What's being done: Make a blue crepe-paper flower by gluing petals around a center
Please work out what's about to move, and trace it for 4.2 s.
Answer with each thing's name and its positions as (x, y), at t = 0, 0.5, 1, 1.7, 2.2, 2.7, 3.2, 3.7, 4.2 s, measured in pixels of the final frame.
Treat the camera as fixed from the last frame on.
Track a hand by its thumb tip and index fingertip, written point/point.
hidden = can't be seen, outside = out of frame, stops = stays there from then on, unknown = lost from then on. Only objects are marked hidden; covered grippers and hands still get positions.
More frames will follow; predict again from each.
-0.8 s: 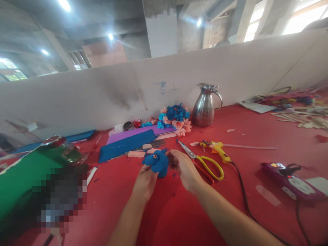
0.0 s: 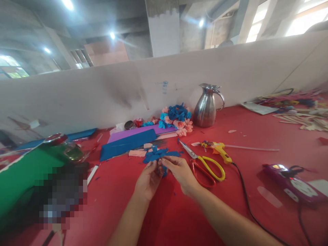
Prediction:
blue crepe-paper flower: (155, 155) (159, 157) (159, 161) (159, 160) (161, 158) (158, 160) (158, 159) (159, 164) (158, 165)
left hand: (158, 161)/(155, 161) (162, 163)/(160, 160) (160, 163)/(160, 158) (161, 164)/(159, 163) (158, 162)/(157, 161) (159, 164)/(158, 160) (159, 166)/(159, 164) (161, 170)/(158, 176) (158, 164)/(158, 173)
right hand: (160, 160)/(158, 162) (161, 161)/(160, 164) (161, 162)/(158, 161) (161, 162)/(161, 163) (162, 161)/(162, 162) (159, 165)/(162, 165) (159, 166)/(163, 156) (160, 172)/(161, 155) (158, 170)/(162, 160)

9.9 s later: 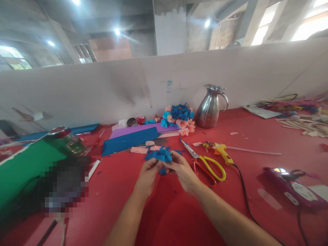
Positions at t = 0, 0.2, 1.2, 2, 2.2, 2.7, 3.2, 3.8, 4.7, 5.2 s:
blue crepe-paper flower: (163, 155) (163, 155) (164, 155) (164, 156) (164, 155) (163, 155) (164, 157) (164, 160) (165, 162) (162, 159)
right hand: (163, 161)/(166, 160) (163, 161)/(165, 160) (163, 162)/(164, 159) (163, 161)/(165, 160) (163, 162)/(166, 161) (163, 161)/(165, 159) (164, 163)/(166, 159) (170, 154)/(172, 160) (174, 151)/(174, 157) (171, 152)/(171, 158)

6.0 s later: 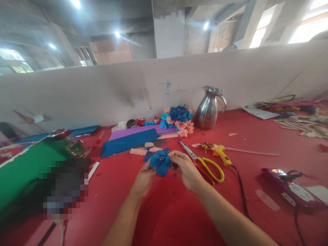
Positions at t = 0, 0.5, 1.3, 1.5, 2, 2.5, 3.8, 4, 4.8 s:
blue crepe-paper flower: (160, 161) (159, 159) (152, 156) (150, 154) (149, 156) (148, 151) (150, 150) stops
blue crepe-paper petal: hidden hidden hidden hidden hidden hidden (162, 169) (163, 168) (166, 162)
left hand: (161, 166)/(162, 160) (161, 162)/(161, 163) (158, 159)/(157, 158) (155, 158)/(154, 158) (154, 157)/(156, 159) (154, 158)/(153, 159) (155, 157)/(153, 160) (155, 158)/(153, 161) (160, 159)/(157, 158)
right hand: (169, 157)/(170, 160) (171, 152)/(171, 159) (169, 157)/(167, 160) (168, 172)/(164, 167) (169, 174)/(165, 175) (168, 173)/(165, 173) (168, 168)/(167, 168) (169, 170)/(166, 172) (170, 156)/(171, 160)

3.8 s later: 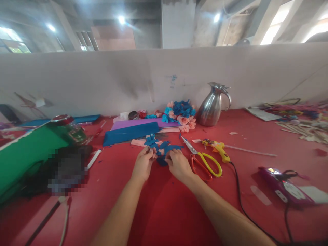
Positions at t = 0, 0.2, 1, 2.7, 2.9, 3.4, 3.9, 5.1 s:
blue crepe-paper flower: (151, 141) (151, 142) (152, 142) (153, 152) (152, 152) (161, 155) (161, 156) (163, 153)
blue crepe-paper petal: (162, 161) (163, 159) (166, 154) (165, 155) (163, 156) (166, 160) (166, 164) (167, 162)
yellow hot glue gun: (219, 147) (219, 147) (219, 147) (218, 145) (218, 140) (207, 147) (195, 167) (199, 163)
left hand: (156, 148)/(154, 151) (156, 149)/(154, 152) (161, 150)/(158, 149) (172, 161)/(168, 160) (171, 164)/(167, 164) (168, 165)/(165, 166) (168, 166)/(165, 167) (167, 171)/(165, 165)
right hand: (168, 160)/(166, 160) (168, 162)/(166, 163) (170, 149)/(171, 152) (218, 146)/(217, 147) (212, 142)/(212, 142) (206, 153)/(203, 157) (192, 178)/(190, 175) (196, 172)/(199, 174)

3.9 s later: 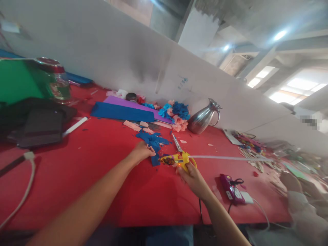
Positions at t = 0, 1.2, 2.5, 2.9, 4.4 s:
blue crepe-paper flower: (153, 143) (155, 142) (153, 137) (156, 132) (156, 133)
blue crepe-paper petal: (156, 152) (156, 151) (163, 143) (171, 136) (169, 134)
yellow hot glue gun: (181, 160) (184, 158) (198, 150) stops
left hand: (156, 154)/(154, 154) (154, 158)/(154, 152) (159, 144)/(156, 138) (157, 134)/(156, 135) (159, 139)/(157, 134)
right hand: (178, 167)/(175, 166) (181, 164)/(182, 167) (164, 142)/(162, 145) (176, 134)/(174, 136) (172, 134)/(171, 137)

